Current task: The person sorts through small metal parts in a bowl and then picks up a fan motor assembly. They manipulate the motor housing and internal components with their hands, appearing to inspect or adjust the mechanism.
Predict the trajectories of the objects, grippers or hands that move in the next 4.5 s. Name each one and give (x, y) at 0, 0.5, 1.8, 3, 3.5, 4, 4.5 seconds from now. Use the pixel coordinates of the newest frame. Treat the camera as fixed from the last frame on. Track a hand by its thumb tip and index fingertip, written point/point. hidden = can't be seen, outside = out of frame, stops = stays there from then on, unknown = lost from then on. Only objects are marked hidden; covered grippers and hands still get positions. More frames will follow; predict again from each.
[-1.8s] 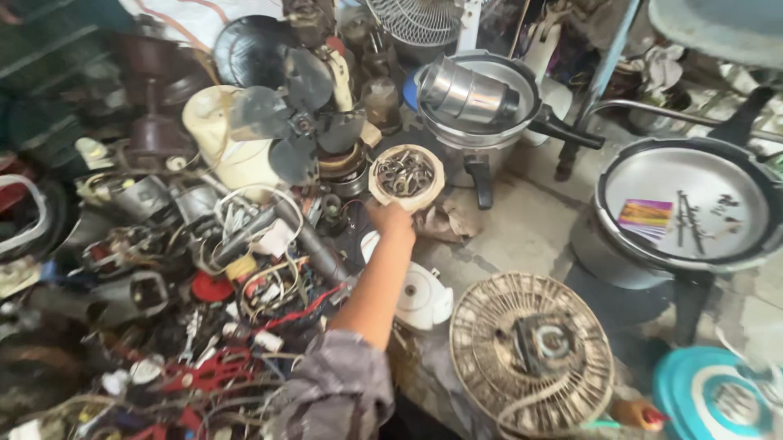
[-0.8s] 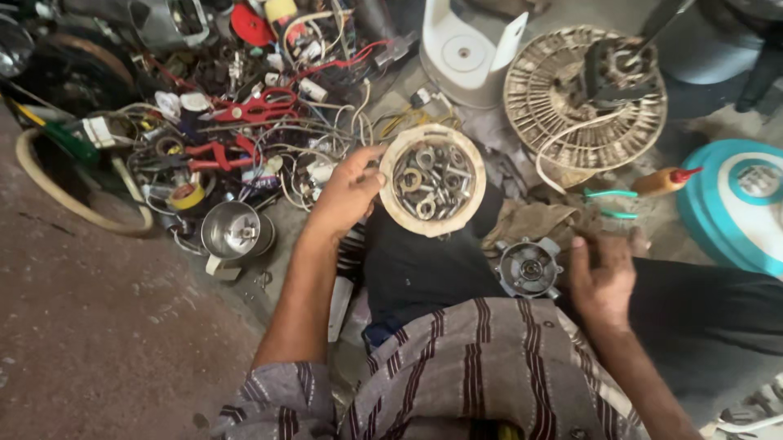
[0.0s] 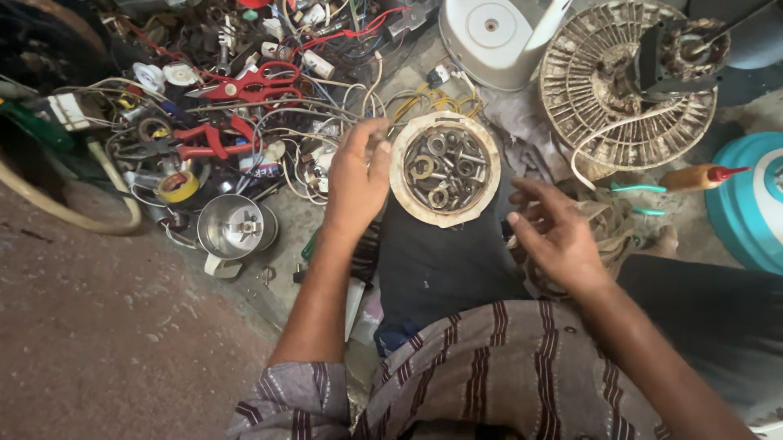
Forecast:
left hand: (387, 148)/(389, 125) (461, 196)/(461, 177) (456, 188)/(452, 179) (245, 282)/(240, 279) (290, 282)/(285, 279) (386, 203)/(381, 191) (502, 217)/(500, 168)
right hand: (514, 220)/(518, 180) (678, 254)/(688, 232) (678, 258)/(682, 240) (632, 218)/(632, 206) (664, 234)/(663, 216) (660, 246)/(659, 230) (550, 224)/(547, 198)

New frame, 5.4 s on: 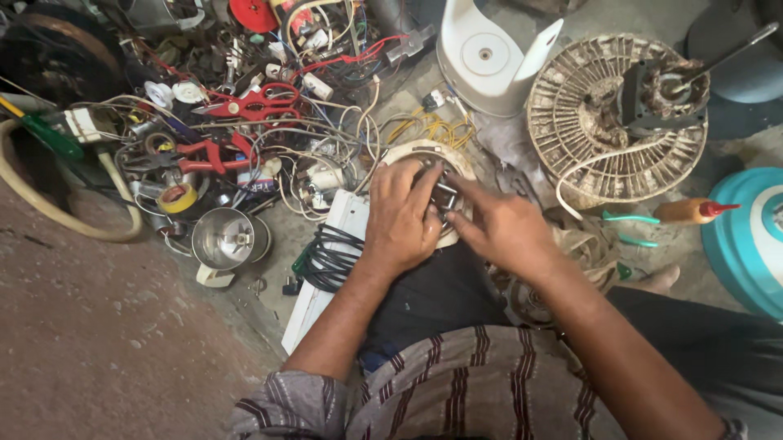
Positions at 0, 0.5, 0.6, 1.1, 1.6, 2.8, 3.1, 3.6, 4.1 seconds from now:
small metal washer: hidden (450, 210) (457, 206) (493, 188) (531, 170) (659, 283) outside outside (773, 21)
left hand: (432, 212)/(433, 166) (438, 218)/(432, 201) (437, 218)/(431, 203) (435, 216)/(429, 205) (435, 213)/(427, 203) (454, 202)/(455, 187) (449, 199)/(452, 185) stops
right hand: (451, 217)/(452, 176) (450, 218)/(446, 190) (455, 206)/(448, 180) (424, 175)/(432, 166) (534, 177)/(541, 163) (668, 290)/(674, 284) outside outside (767, 36)/outside

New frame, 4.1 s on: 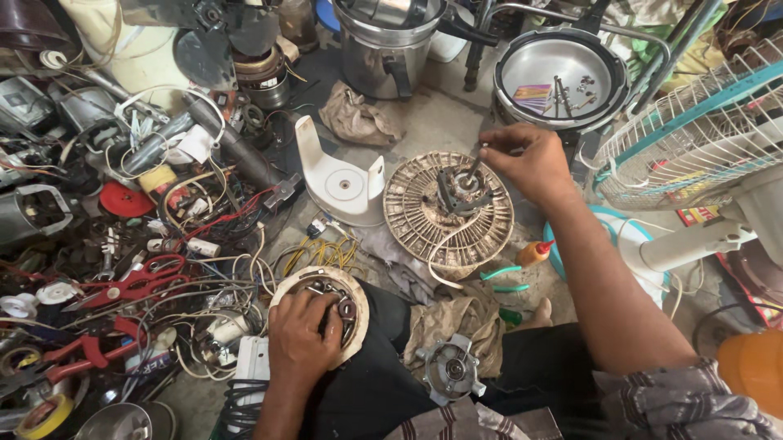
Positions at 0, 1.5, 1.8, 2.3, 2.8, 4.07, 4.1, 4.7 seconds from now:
small metal washer: (483, 147) (506, 212) (389, 289) hidden hidden hidden hidden hidden
small shiny metal ring: hidden hidden hidden hidden hidden (244, 317) (244, 317) (261, 316)
left hand: (334, 310)/(334, 296) (327, 310)/(329, 295) (246, 311)/(242, 296) (271, 317)/(272, 303) (272, 318)/(267, 303) (248, 320)/(236, 315) (247, 321)/(236, 314) (258, 321)/(257, 310)
right hand: (484, 154)/(486, 139) (504, 226)/(503, 206) (397, 299)/(390, 282) (312, 340)/(288, 311) (327, 302)/(322, 290) (320, 296)/(316, 282) (320, 296)/(316, 282) (301, 318)/(291, 308)

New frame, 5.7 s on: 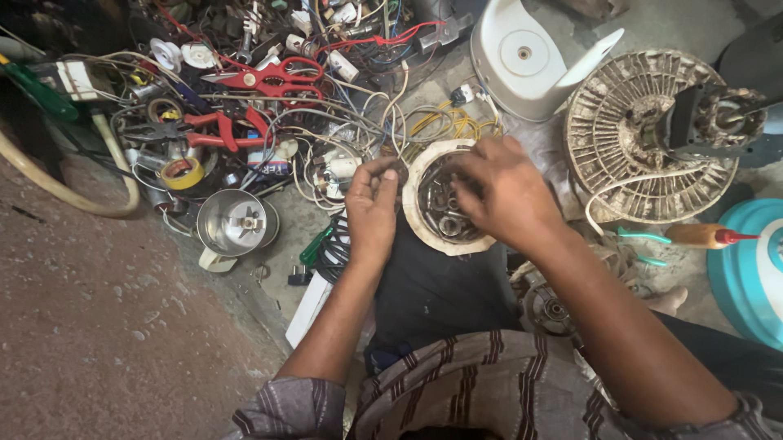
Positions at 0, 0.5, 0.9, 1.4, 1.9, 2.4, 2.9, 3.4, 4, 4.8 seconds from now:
thin dark washer: hidden hidden hidden hidden hidden hidden hidden (504, 167) (556, 170) outside
left hand: (393, 174)/(395, 163) (393, 176)/(395, 164) (392, 175)/(395, 164) (393, 176)/(394, 164) (393, 176)/(394, 164) (394, 176)/(396, 164) (394, 176)/(395, 163) (410, 170)/(408, 164) (420, 181)/(424, 176) (414, 177)/(421, 170)
right hand: (458, 190)/(451, 171) (446, 207)/(450, 178) (450, 198)/(450, 173) (463, 210)/(454, 195) (447, 187)/(437, 169) (468, 182)/(456, 167) (450, 203)/(453, 185) (510, 160)/(510, 162) (578, 173)/(571, 168) outside

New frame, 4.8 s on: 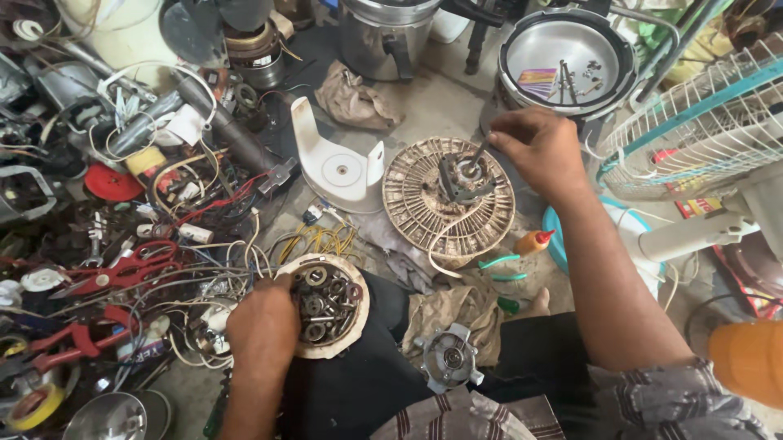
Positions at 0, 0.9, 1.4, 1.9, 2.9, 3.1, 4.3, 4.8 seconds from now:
thin dark washer: (488, 134) (470, 167) (418, 241) (361, 269) (313, 239) (325, 243) hidden hidden
small shiny metal ring: hidden hidden hidden hidden (300, 245) (280, 288) hidden hidden
left hand: (280, 297)/(286, 288) (290, 301)/(284, 292) (310, 281)/(310, 273) (261, 277)/(264, 273) (292, 259)/(284, 245) (279, 290)/(277, 276) (302, 288)/(290, 271) (318, 314)/(291, 270)
right hand: (494, 139)/(497, 124) (477, 171)/(479, 157) (425, 245)/(422, 230) (368, 266)/(369, 264) (321, 233)/(325, 230) (329, 248)/(332, 242) (324, 288)/(322, 248) (332, 283)/(325, 252)

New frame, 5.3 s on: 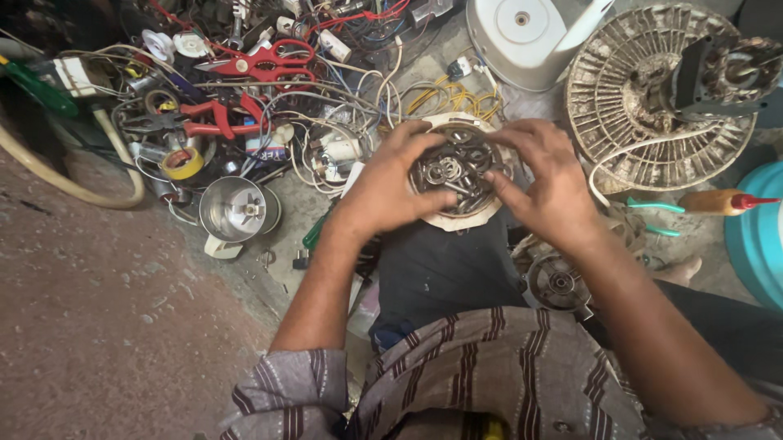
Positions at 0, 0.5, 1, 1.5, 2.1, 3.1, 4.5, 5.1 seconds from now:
left hand: (444, 196)/(440, 142) (434, 169)/(436, 142) (431, 171)/(435, 143) (429, 165)/(430, 134) (425, 186)/(426, 184) (436, 211)/(435, 207) (427, 194)/(435, 187) (441, 177)/(444, 166)
right hand: (488, 178)/(493, 137) (472, 191)/(466, 178) (449, 195)/(450, 186) (549, 176)/(547, 174) (548, 188)/(554, 185) (560, 188)/(557, 177) (555, 180)/(552, 171) (500, 184)/(499, 169)

